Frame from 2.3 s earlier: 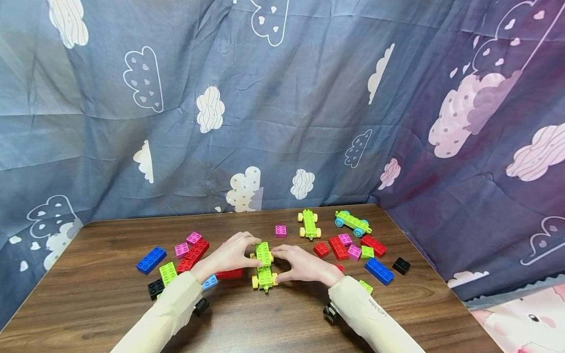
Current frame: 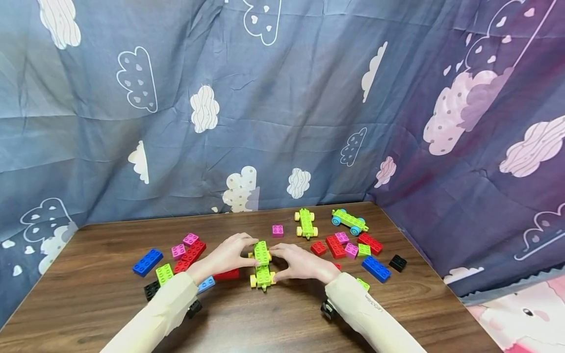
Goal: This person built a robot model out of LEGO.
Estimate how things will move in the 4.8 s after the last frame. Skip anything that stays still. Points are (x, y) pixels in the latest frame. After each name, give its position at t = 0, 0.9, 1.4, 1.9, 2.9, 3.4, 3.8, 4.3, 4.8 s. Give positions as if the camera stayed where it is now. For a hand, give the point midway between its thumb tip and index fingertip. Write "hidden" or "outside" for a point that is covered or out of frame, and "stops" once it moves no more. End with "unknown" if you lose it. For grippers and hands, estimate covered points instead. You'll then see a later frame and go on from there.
small red square brick: (181, 267) (181, 267) (181, 267) (181, 267) (181, 267) (184, 268) (185, 268) (193, 257) (221, 246)
left hand: (268, 252) (263, 260) (248, 262) (214, 261) (191, 270) (191, 271) (193, 269) (201, 257) (228, 245)

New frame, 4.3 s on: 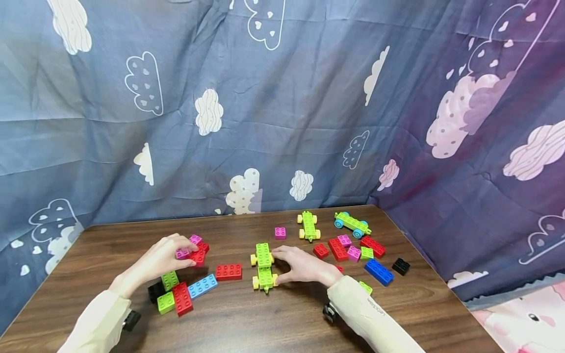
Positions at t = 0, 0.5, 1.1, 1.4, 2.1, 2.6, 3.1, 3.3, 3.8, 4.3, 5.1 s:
small red square brick: (197, 258) (224, 247) (242, 243) (251, 242) (260, 243) stops
left hand: (204, 258) (231, 246) (250, 243) (258, 243) (268, 244) (270, 245) (271, 245) (272, 244) (273, 244) (271, 244) (268, 244)

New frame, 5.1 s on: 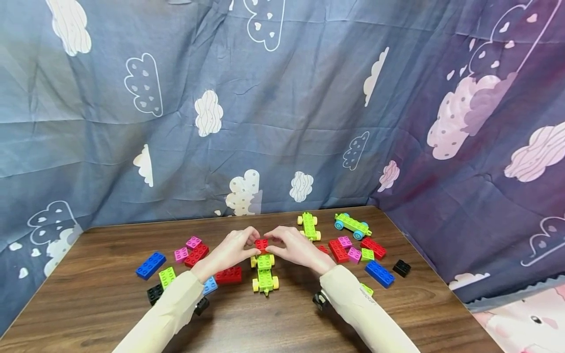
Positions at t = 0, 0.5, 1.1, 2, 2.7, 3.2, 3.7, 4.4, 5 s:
left hand: (268, 246) (269, 247) (269, 251) (270, 257) stops
right hand: (275, 242) (276, 245) (274, 245) (272, 246) (272, 246) (272, 247) (272, 246) (275, 247) (292, 235)

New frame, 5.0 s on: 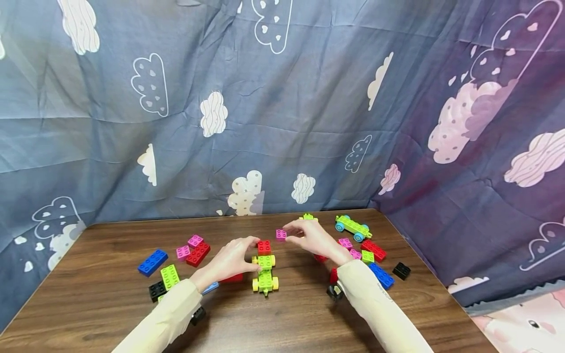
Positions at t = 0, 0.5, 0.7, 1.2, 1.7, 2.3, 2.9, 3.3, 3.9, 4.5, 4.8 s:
lime green toy car base with yellow wheels: (265, 278) (265, 277) (265, 276) (265, 274) (264, 268) (259, 260) (257, 255) (255, 254) (254, 252) stops
lime green rectangular brick: (265, 260) (265, 258) (264, 257) (264, 255) (263, 252) (259, 243) (257, 240) (256, 238) (255, 235) stops
small red square brick: (264, 247) (264, 245) (264, 245) (264, 242) (263, 239) (259, 232) (257, 227) (257, 226) stops
lime green toy car base with yellow wheels: (309, 220) (309, 220) (309, 228) (308, 228) (305, 231) (303, 234) (303, 235) (302, 238) (300, 245) (298, 254) (298, 258)
left hand: (270, 255) (270, 253) (270, 252) (272, 250) (272, 246) (266, 238) (264, 235) (264, 233) stops
right hand: (293, 235) (313, 228) (316, 231) (317, 235) (315, 235) (313, 238) (314, 231) (313, 236) (311, 243) (309, 253) (311, 257)

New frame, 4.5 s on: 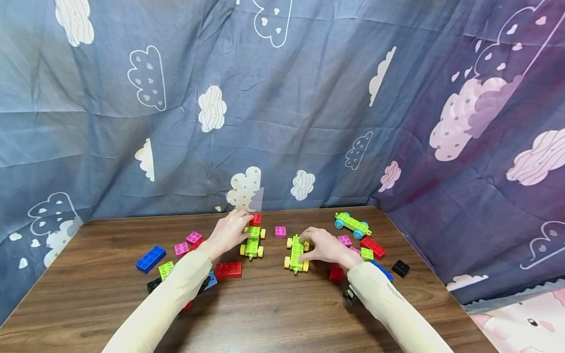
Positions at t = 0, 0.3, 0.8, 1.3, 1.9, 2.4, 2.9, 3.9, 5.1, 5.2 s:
lime green toy car base with yellow wheels: (297, 253) (297, 257) (296, 262) (296, 265) (290, 268) (281, 273) (274, 276) stops
left hand: (261, 227) (261, 227) (261, 225) (259, 224) (271, 245) (279, 273) (273, 290) stops
right hand: (308, 250) (310, 255) (311, 266) (310, 266) (305, 270) (295, 274) (289, 277) (291, 234) (295, 241) (295, 241)

